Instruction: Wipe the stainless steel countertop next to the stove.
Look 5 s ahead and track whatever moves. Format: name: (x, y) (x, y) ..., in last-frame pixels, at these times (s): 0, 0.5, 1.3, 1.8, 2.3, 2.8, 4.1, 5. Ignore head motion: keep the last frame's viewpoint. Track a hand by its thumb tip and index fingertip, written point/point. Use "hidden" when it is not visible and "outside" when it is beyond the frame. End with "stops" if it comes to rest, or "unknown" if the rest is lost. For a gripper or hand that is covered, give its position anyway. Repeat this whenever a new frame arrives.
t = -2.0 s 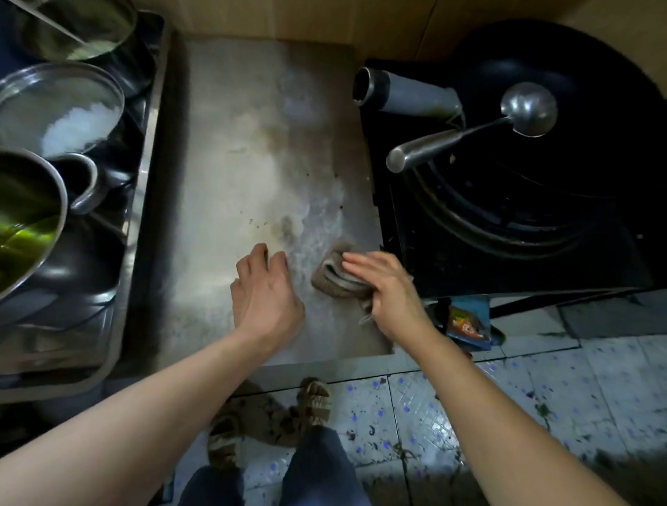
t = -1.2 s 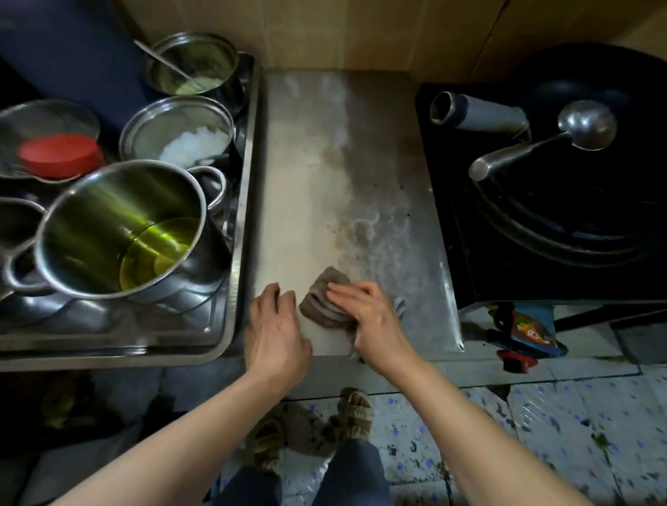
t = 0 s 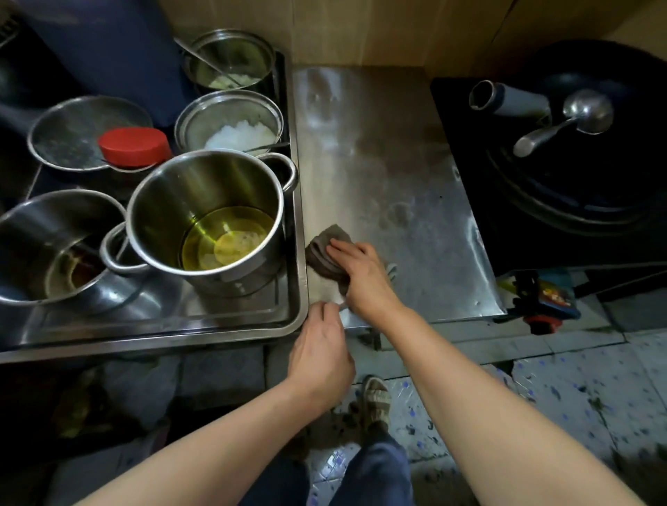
gray cleaning cloth: (327, 254) (403, 269) (488, 282) (456, 295) (364, 303) (329, 289) (480, 298) (408, 167)
left hand: (343, 346)/(340, 300) (354, 336)/(353, 285) (388, 312)/(389, 269) (354, 311)/(360, 261) (317, 308)/(323, 256) (299, 317)/(309, 275) (409, 295)/(416, 251) (343, 175)/(331, 126)
right hand: (349, 278)/(330, 246) (440, 302)/(424, 257) (485, 309)/(509, 282) (455, 320)/(475, 302) (360, 323)/(370, 310) (335, 318)/(314, 290) (511, 318)/(507, 301) (444, 171)/(428, 141)

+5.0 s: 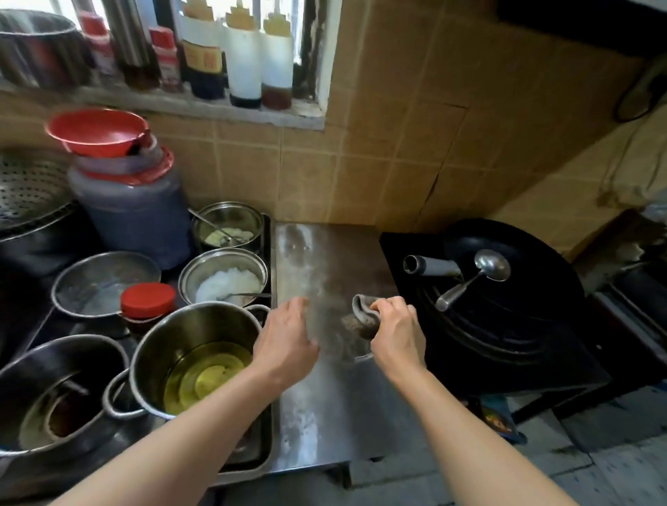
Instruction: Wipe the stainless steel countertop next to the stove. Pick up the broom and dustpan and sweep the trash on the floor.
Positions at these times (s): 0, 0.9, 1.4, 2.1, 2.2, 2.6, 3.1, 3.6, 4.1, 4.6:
gray cleaning cloth: (362, 317) (325, 314) (312, 395) (319, 397) stops
left hand: (312, 332)/(305, 295) (296, 370)/(268, 344) (279, 447)/(251, 427) outside outside outside outside outside outside outside
right hand: (386, 327)/(374, 304) (347, 305)/(332, 290) (322, 383)/(316, 364) outside outside outside outside outside outside outside

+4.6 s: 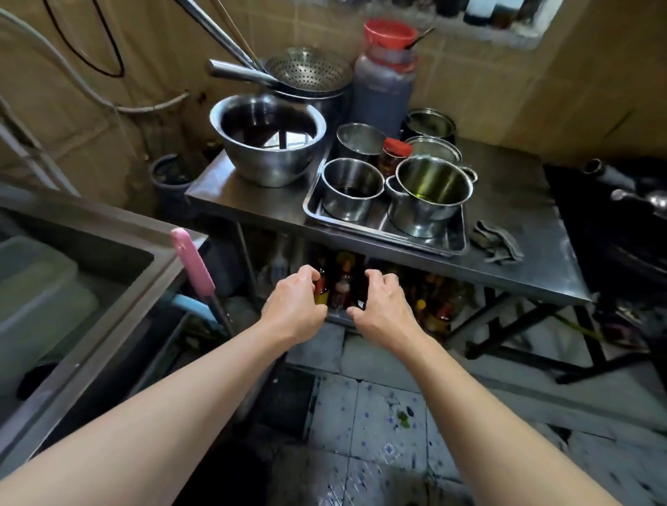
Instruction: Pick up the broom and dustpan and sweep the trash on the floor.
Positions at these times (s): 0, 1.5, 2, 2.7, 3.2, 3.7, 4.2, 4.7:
pink-handled broom: (222, 318) (235, 305) (248, 303) (321, 296) (435, 330) (533, 372) (560, 417) (560, 441)
blue long-handled dustpan: (273, 388) (250, 391) (257, 390) (296, 402) (353, 414) (399, 443) (389, 430) (398, 433)
left hand: (322, 302)/(318, 273) (196, 329)/(193, 301) (219, 318)/(222, 297) (289, 316)/(284, 303) (411, 360)/(398, 348) (514, 400)/(497, 384) (531, 414)/(511, 396) (548, 417)/(529, 390)
right hand: (348, 304)/(367, 271) (206, 314)/(231, 297) (219, 298)/(229, 298) (311, 280)/(311, 285) (453, 308)/(459, 307) (585, 357)/(596, 352) (622, 397)/(635, 403) (632, 445)/(619, 426)

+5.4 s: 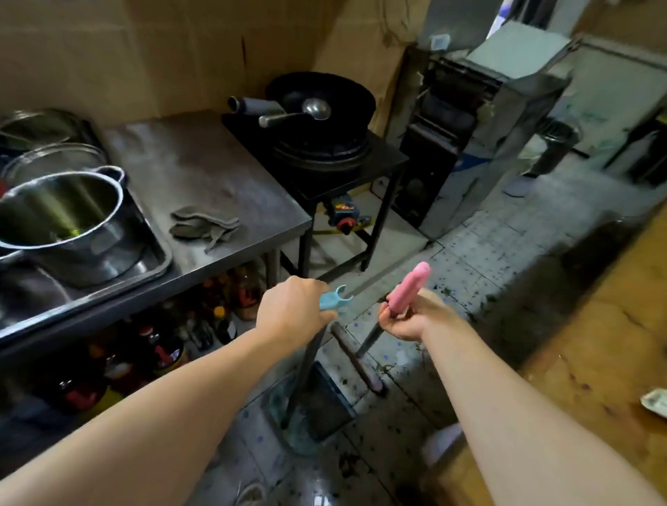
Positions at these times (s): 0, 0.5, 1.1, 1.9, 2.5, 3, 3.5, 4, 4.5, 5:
pink-handled broom: (379, 329) (401, 297) (428, 281) (436, 257) (477, 227) (501, 226) (508, 233) (483, 269) (465, 281) (498, 275)
blue long-handled dustpan: (305, 399) (336, 303) (383, 266) (392, 227) (446, 195) (488, 186) (496, 191) (484, 200) (465, 214) (487, 215)
left hand: (337, 305)/(323, 296) (358, 261)/(351, 254) (396, 236)/(390, 229) (406, 199)/(402, 194) (455, 178)/(449, 174) (494, 176)/(492, 173) (504, 182)/(502, 178) (491, 189)/(488, 185) (479, 198)/(474, 195) (497, 202)/(494, 198)
right hand: (395, 289)/(392, 296) (402, 290)/(406, 282) (428, 283)/(425, 280) (436, 265)/(433, 253) (470, 231)/(471, 236) (494, 232)/(495, 232) (506, 236)/(504, 240) (476, 276)/(475, 274) (461, 288)/(458, 286) (496, 279)/(491, 281)

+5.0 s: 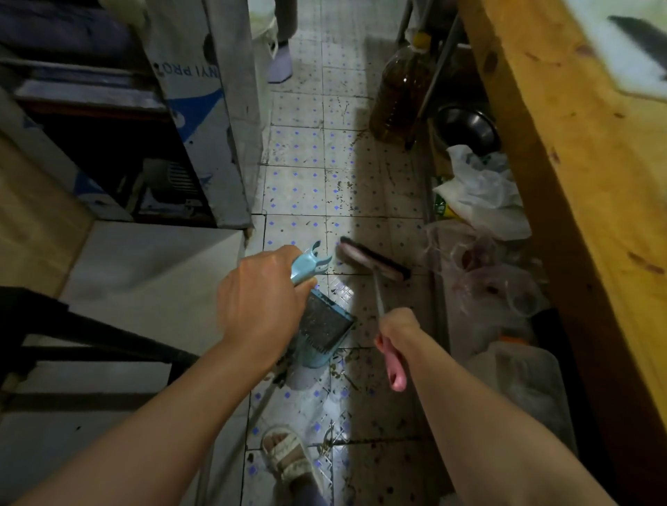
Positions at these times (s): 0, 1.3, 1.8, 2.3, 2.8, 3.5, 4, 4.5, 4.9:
pink-handled broom: (381, 311) (354, 465) (319, 312) (296, 288) (315, 420) outside outside outside outside
blue long-handled dustpan: (321, 326) outside (249, 363) (235, 316) outside outside outside outside outside
left hand: (316, 272)/(302, 263) (228, 484)/(203, 471) (232, 306)/(212, 304) (222, 274)/(206, 266) (197, 478)/(171, 467) outside outside outside outside
right hand: (385, 323)/(380, 329) (350, 490)/(346, 493) (322, 332)/(322, 335) (298, 304)/(299, 305) (325, 441)/(326, 437) outside outside outside outside

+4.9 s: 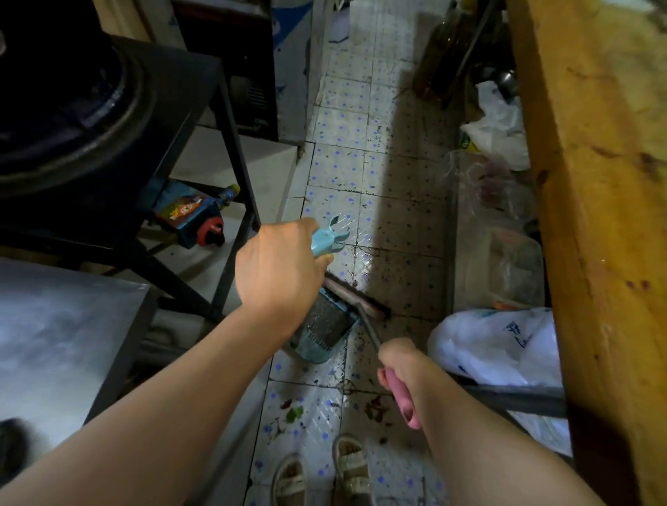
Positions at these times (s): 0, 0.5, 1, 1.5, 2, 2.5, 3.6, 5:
pink-handled broom: (376, 342) (410, 318) (385, 362) (354, 353) (343, 279) (366, 331) (411, 384) (409, 496)
blue long-handled dustpan: (322, 322) (366, 311) (355, 335) (305, 356) (305, 326) (306, 368) (354, 457) outside
left hand: (332, 247)/(316, 242) (372, 252)/(359, 244) (361, 276)/(344, 264) (299, 283)/(283, 269) (292, 272)/(273, 265) (287, 319)/(266, 311) (338, 391)/(318, 383) (328, 490)/(304, 471)
right hand: (383, 357)/(379, 365) (408, 328)/(409, 338) (377, 380)/(373, 384) (349, 372)/(343, 379) (346, 289)/(345, 296) (377, 349)/(378, 348) (413, 403)/(410, 416) outside

